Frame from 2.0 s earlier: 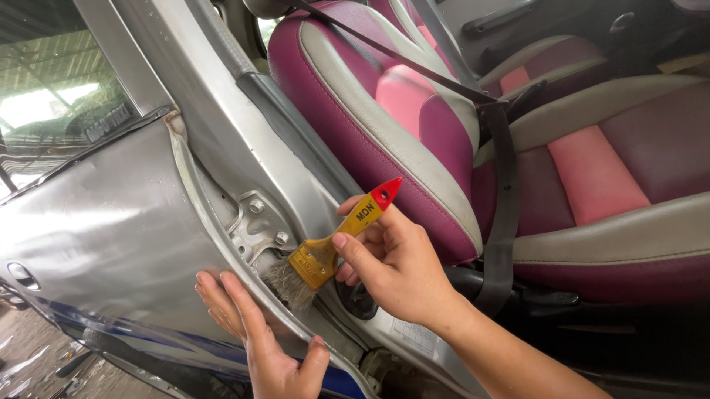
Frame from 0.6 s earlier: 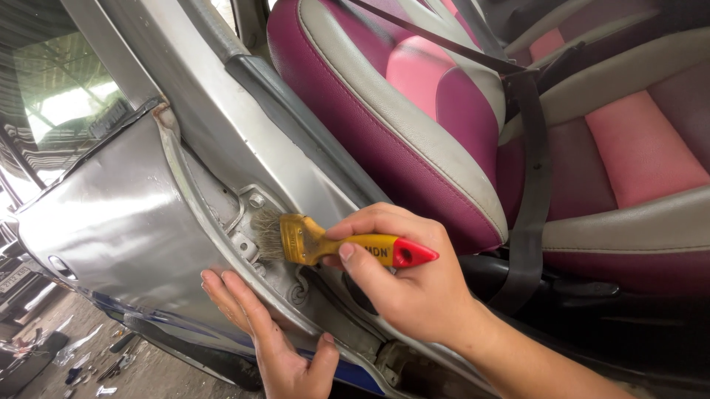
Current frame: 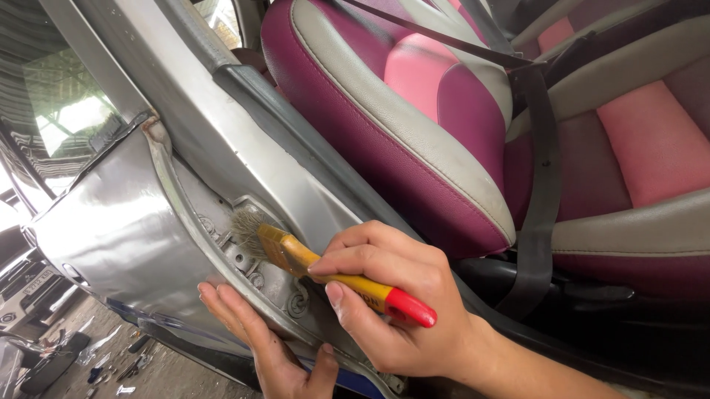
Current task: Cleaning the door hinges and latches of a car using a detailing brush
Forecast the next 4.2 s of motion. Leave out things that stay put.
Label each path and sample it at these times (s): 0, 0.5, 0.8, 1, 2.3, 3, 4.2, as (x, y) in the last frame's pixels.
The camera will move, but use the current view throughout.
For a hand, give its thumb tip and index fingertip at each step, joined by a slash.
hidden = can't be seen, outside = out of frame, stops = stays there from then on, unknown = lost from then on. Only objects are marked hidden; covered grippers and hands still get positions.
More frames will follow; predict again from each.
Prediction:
yellow brush with red-tipped handle: (327, 272) (314, 269) (312, 269) (313, 270) (341, 260) (315, 289) (337, 284)
left hand: (329, 340)/(220, 291) (329, 346)/(222, 292) (330, 348)/(221, 294) (331, 344)/(222, 294) (338, 344)/(224, 302) (288, 324)/(230, 297) (335, 334)/(228, 295)
right hand: (332, 280)/(317, 272) (322, 283)/(310, 273) (319, 279)/(306, 268) (320, 275)/(308, 265) (346, 266)/(337, 261) (329, 309)/(314, 300) (340, 282)/(329, 285)

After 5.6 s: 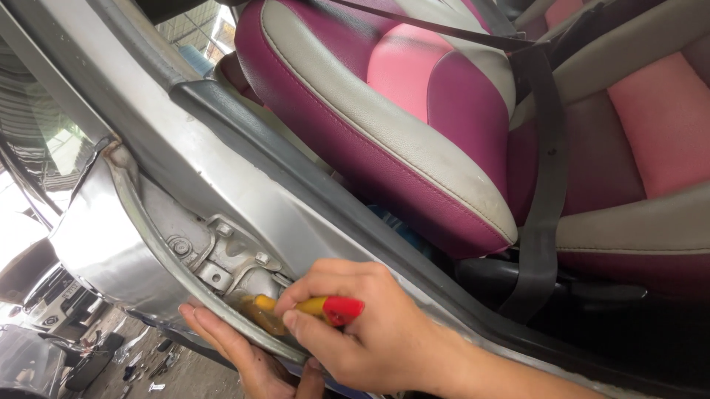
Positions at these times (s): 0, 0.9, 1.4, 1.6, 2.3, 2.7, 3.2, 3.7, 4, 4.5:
yellow brush with red-tipped handle: (291, 307) (296, 297) (284, 332) (266, 332) (267, 342) (266, 324) (252, 299) (281, 345) (269, 316) (288, 331)
left hand: (312, 350)/(198, 317) (310, 356)/(197, 312) (293, 336)/(194, 316) (295, 345)/(193, 318) (300, 363)/(182, 317) (301, 371)/(177, 317) (297, 378)/(177, 319) (292, 375)/(170, 324) (295, 380)/(180, 317) (295, 381)/(175, 326)
right hand: (290, 313)/(278, 315) (299, 307)/(284, 304) (284, 343)/(275, 340) (269, 355)/(258, 339) (259, 340)/(259, 336) (267, 315)/(267, 319) (259, 321)/(254, 306) (273, 326)/(293, 341) (262, 307)/(289, 321) (271, 313)/(298, 331)

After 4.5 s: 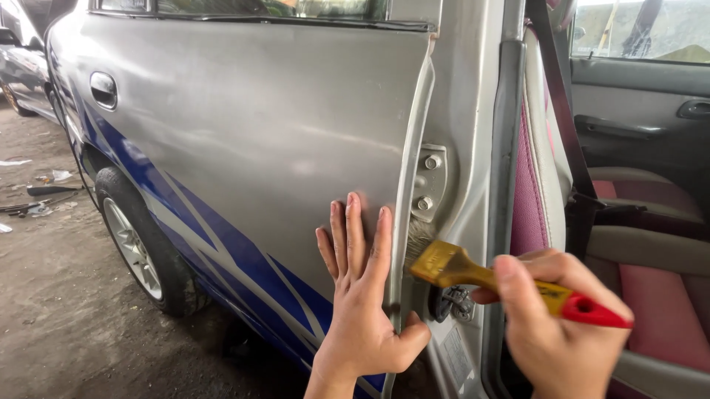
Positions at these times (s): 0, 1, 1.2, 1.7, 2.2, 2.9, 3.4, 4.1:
yellow brush with red-tipped handle: (499, 283) (488, 255) (467, 283) (493, 252) (443, 189) (455, 167) (468, 202) (460, 219)
right hand: (500, 261)/(501, 288) (503, 308)/(511, 282) (466, 275)/(471, 287) (503, 229)/(502, 243) (426, 149)/(445, 198) (435, 121)/(451, 165) (455, 174)/(476, 206) (440, 187)/(470, 224)

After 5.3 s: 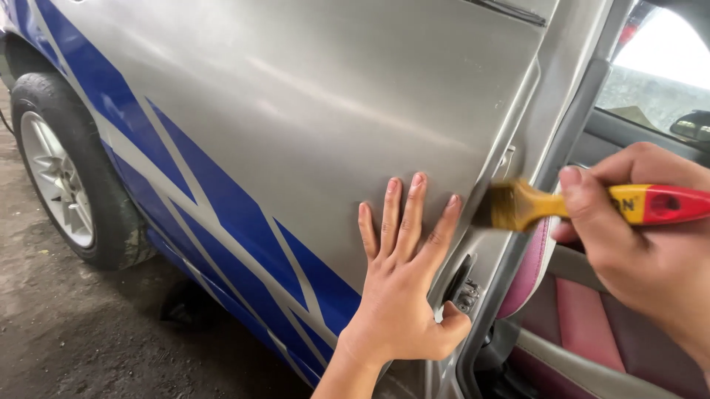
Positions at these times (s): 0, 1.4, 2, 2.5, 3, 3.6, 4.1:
yellow brush with red-tipped handle: (566, 206) (577, 198) (546, 245) (604, 227) (601, 216) (522, 285) (527, 267)
right hand: (569, 168)/(574, 204) (605, 155)/(599, 189) (556, 208)/(557, 256) (653, 205)/(610, 237) (647, 187)/(613, 226) (521, 258)/(525, 290) (529, 239)/(536, 266)

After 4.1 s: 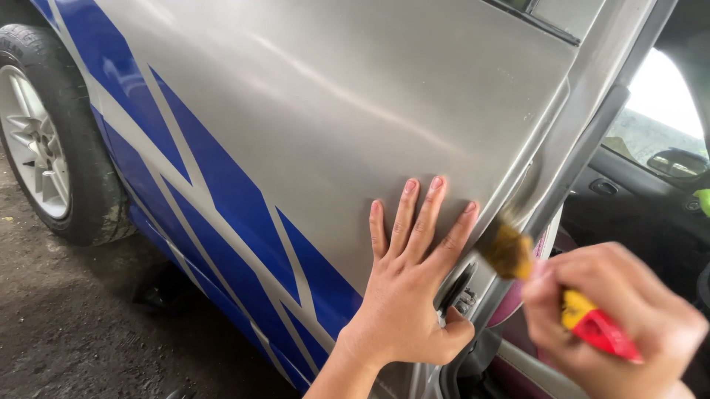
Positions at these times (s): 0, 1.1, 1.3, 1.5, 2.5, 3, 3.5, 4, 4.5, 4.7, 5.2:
yellow brush with red-tipped handle: (544, 283) (521, 306) (537, 328) (524, 323) (486, 320) (521, 330) (577, 327) (594, 310) (572, 320) (578, 319) (521, 320)
left hand: (449, 321)/(473, 207) (455, 318)/(479, 203) (453, 311)/(475, 202) (460, 308)/(475, 206) (461, 290)/(455, 223) (452, 290)/(441, 226) (456, 288)/(441, 228) (450, 289)/(429, 229) (456, 290)/(443, 232) (459, 293)/(442, 232) (462, 295)/(442, 233)
right hand: (548, 255)/(552, 283) (525, 294)/(517, 309) (540, 316)/(538, 339) (527, 331)/(520, 328) (479, 333)/(488, 350) (524, 332)/(515, 343) (580, 330)/(568, 334) (601, 313)/(585, 314) (577, 323)/(565, 337) (585, 317)/(569, 336) (524, 318)/(512, 326)

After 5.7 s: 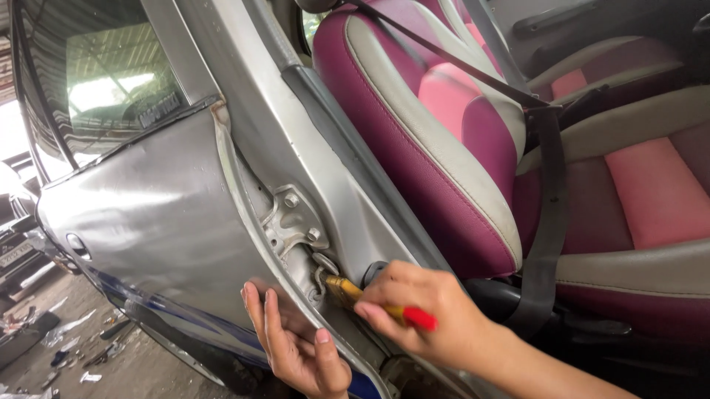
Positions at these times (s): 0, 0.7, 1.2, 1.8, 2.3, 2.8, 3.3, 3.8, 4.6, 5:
yellow brush with red-tipped handle: (368, 299) (366, 340) (366, 302) (370, 318) (350, 291) (359, 309) (373, 356) (370, 349) (362, 380) (370, 375)
left hand: (320, 331)/(270, 295) (318, 332)/(269, 294) (316, 335)/(268, 297) (317, 335)/(266, 297) (324, 337)/(270, 298) (320, 339)/(271, 300) (318, 342)/(269, 300) (305, 340)/(264, 296) (288, 353)/(259, 303) (299, 346)/(268, 298)
right hand: (362, 316)/(367, 312) (352, 339)/(369, 346) (357, 319)/(357, 312) (355, 319)/(362, 320) (334, 293)/(347, 300) (345, 302)/(359, 313) (359, 352)/(384, 363) (354, 350)/(366, 354) (345, 388)/(355, 381) (354, 386)/(373, 383)

